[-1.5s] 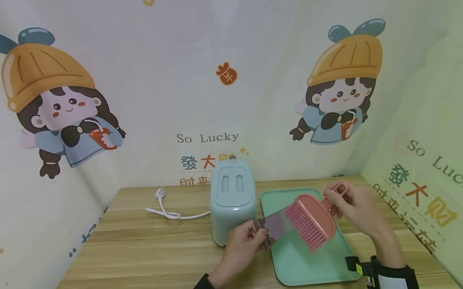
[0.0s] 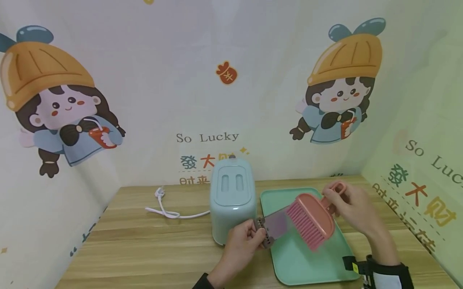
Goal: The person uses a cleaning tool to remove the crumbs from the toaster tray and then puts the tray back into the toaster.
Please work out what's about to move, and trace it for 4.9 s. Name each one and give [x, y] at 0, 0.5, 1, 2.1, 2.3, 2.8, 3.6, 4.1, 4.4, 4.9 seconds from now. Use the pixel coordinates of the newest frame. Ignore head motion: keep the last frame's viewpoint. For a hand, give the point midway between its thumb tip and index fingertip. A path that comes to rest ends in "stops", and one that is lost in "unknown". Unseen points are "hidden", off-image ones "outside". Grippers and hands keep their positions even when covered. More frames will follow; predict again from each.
pink hand brush: [315, 218] [324, 197] [312, 197] [310, 197] [317, 198] [314, 196] [308, 196] [327, 190] [338, 180] [356, 175]
right hand: [312, 190] [323, 180] [311, 183] [311, 183] [313, 183] [312, 182] [307, 183] [326, 177] [345, 172] [358, 179]

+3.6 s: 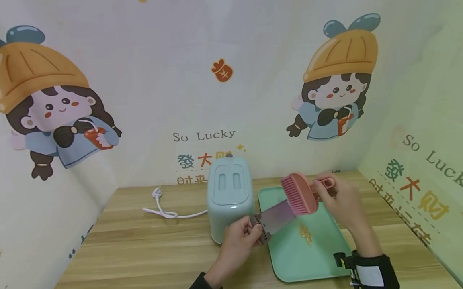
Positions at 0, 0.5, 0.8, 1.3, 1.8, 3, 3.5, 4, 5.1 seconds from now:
pink hand brush: [305, 193] [323, 187] [334, 177] [352, 171] [353, 193] [349, 201] [351, 205] stops
metal toaster crumb tray: [274, 219] [275, 218] [276, 218] [275, 218] [275, 218] [276, 217] [276, 213] [279, 208] [245, 273]
left hand: [253, 223] [254, 223] [253, 221] [253, 222] [253, 222] [253, 221] [253, 221] [255, 221] [217, 193]
right hand: [304, 180] [323, 174] [341, 169] [354, 176] [348, 198] [343, 208] [277, 220] [269, 212] [250, 281]

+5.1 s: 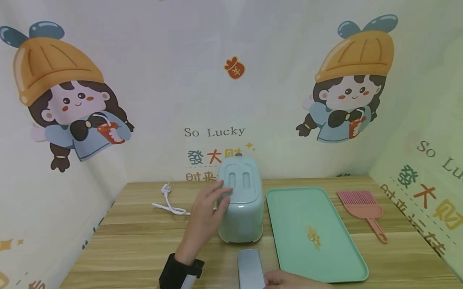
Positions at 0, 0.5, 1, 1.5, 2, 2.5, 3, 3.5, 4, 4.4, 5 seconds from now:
metal toaster crumb tray: [251, 271] [241, 269] [241, 263] [240, 257] [240, 250] [240, 248] [240, 249] [241, 249] [241, 248] [241, 248] [241, 244]
left hand: [225, 191] [226, 191] [226, 191] [226, 191] [226, 191] [225, 190] [215, 193] [216, 215] [219, 220] stops
right hand: [256, 280] [243, 269] [243, 257] [242, 250] [245, 242] [247, 239] [252, 228] [251, 215] stops

